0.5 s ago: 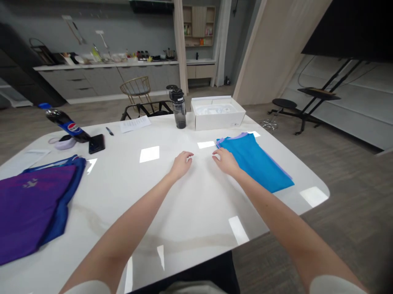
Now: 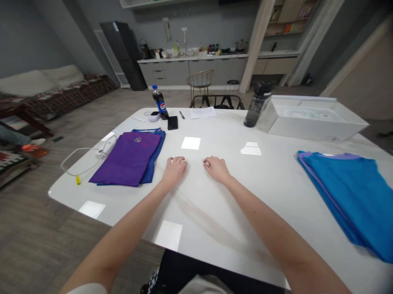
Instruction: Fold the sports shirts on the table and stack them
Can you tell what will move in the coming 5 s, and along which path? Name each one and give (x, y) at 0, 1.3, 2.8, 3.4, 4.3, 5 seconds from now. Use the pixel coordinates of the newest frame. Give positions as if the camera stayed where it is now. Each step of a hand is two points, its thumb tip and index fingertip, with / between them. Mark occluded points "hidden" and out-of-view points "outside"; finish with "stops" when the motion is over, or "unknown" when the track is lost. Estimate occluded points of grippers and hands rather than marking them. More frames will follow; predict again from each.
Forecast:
purple sports shirt with pink striped sleeve: (128, 157) (214, 154) (231, 181) (232, 182) (228, 160) (216, 160)
left hand: (184, 166)/(187, 166) (253, 172)/(253, 171) (214, 152)/(214, 151) (219, 157)/(221, 151) (186, 155)/(181, 149) (177, 150)/(173, 147)

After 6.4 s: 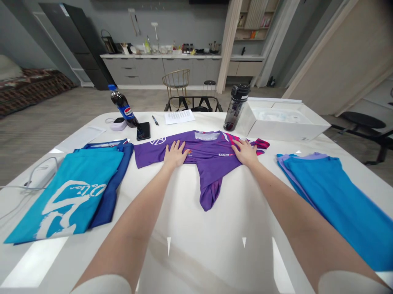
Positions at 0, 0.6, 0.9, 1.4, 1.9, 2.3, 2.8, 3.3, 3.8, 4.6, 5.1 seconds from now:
purple sports shirt with pink striped sleeve: (208, 159) (206, 161) (206, 170) (211, 180) (216, 192) (220, 191) (211, 216) (213, 221) (217, 223) (210, 210) (209, 202)
left hand: (188, 150)/(184, 143) (203, 193)/(203, 191) (199, 210)/(208, 195) (211, 234)/(221, 234) (194, 234)/(197, 219) (207, 239)/(215, 231) outside outside (195, 217)/(199, 206) (174, 154)/(165, 148) (178, 148)/(174, 143)
right hand: (233, 146)/(232, 142) (216, 184)/(214, 184) (245, 191)/(241, 190) (226, 225)/(222, 213) (260, 248)/(256, 245) (240, 249)/(240, 231) outside outside (257, 238)/(257, 238) (257, 155)/(271, 154) (237, 145)/(241, 140)

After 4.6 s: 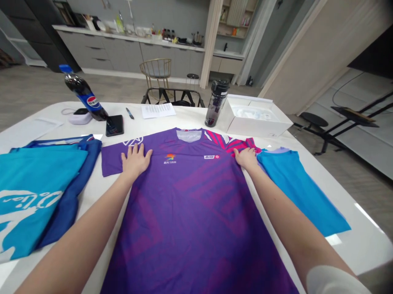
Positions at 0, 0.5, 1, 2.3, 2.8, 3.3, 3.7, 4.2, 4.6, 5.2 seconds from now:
purple sports shirt with pink striped sleeve: (192, 204) (191, 198) (191, 198) (191, 198) (191, 198) (191, 198) (191, 198) (191, 198) (191, 198) (196, 195)
left hand: (152, 150)/(142, 144) (157, 144)/(152, 138) (171, 137)/(168, 131) (175, 152)/(173, 142) (195, 195)/(198, 178) (190, 238)/(198, 217) outside/(189, 282) (181, 257)/(186, 245) (181, 202)/(178, 186) (218, 136)/(219, 134)
right hand: (235, 149)/(247, 148) (217, 140)/(221, 135) (202, 135)/(205, 131) (210, 146)/(216, 139) (205, 187)/(200, 173) (212, 238)/(200, 226) outside/(216, 287) (224, 251)/(217, 236) (230, 217)/(228, 204) (243, 141)/(242, 139)

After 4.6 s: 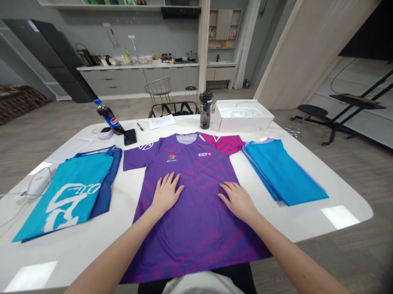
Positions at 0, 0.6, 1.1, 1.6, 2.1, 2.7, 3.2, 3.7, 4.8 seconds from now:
purple sports shirt with pink striped sleeve: (193, 196) (199, 187) (199, 182) (187, 189) (186, 192) (184, 192) (185, 194) (181, 199) (176, 197)
left hand: (182, 185)/(180, 175) (210, 135)/(212, 133) (211, 136)/(212, 135) (180, 136)/(184, 139) (172, 145)/(173, 146) (159, 144)/(158, 139) (175, 154)/(172, 147) (200, 177)/(202, 176) (193, 241)/(201, 237)
right hand: (220, 193)/(220, 184) (233, 137)/(232, 135) (235, 134)/(239, 139) (181, 131)/(181, 137) (197, 138)/(198, 138) (192, 135)/(194, 133) (192, 147)/(193, 142) (215, 201)/(219, 199) (211, 236)/(213, 236)

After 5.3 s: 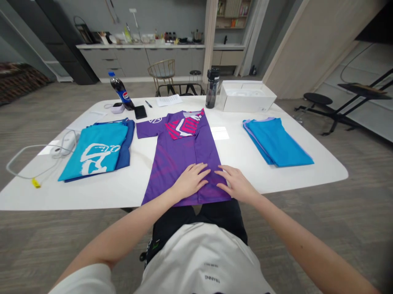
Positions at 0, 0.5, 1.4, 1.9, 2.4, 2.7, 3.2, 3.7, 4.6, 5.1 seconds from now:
purple sports shirt with pink striped sleeve: (185, 157) (185, 157) (186, 152) (184, 153) (184, 133) (191, 153) (193, 151) (191, 151) (193, 160) (192, 161)
left hand: (207, 182)/(210, 173) (201, 150)/(202, 142) (160, 121)/(159, 120) (146, 121)/(143, 124) (189, 96)/(189, 99) (188, 114)/(190, 112) (180, 112)/(180, 113) (181, 116)/(184, 115) (176, 143)/(174, 137) (155, 172)/(154, 176)
right hand: (219, 184)/(215, 174) (209, 158)/(206, 149) (203, 110)/(205, 112) (167, 115)/(166, 113) unknown

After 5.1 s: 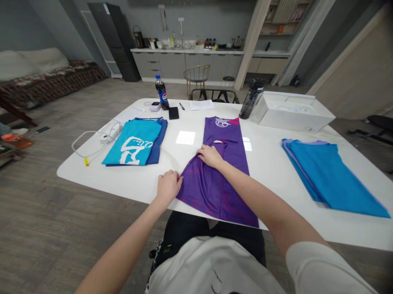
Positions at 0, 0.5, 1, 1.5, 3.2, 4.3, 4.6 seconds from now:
purple sports shirt with pink striped sleeve: (218, 173) (223, 172) (227, 166) (228, 167) (223, 134) stops
left hand: (181, 177)/(179, 180) (214, 198)/(221, 198) (219, 194)/(224, 195) (198, 203)/(213, 208) unknown
right hand: (199, 156)/(197, 155) (216, 157)/(214, 157) (224, 173)/(220, 168) (258, 207)/(250, 208) (240, 116)/(240, 117) (227, 134)/(228, 130) (226, 143)/(226, 137)

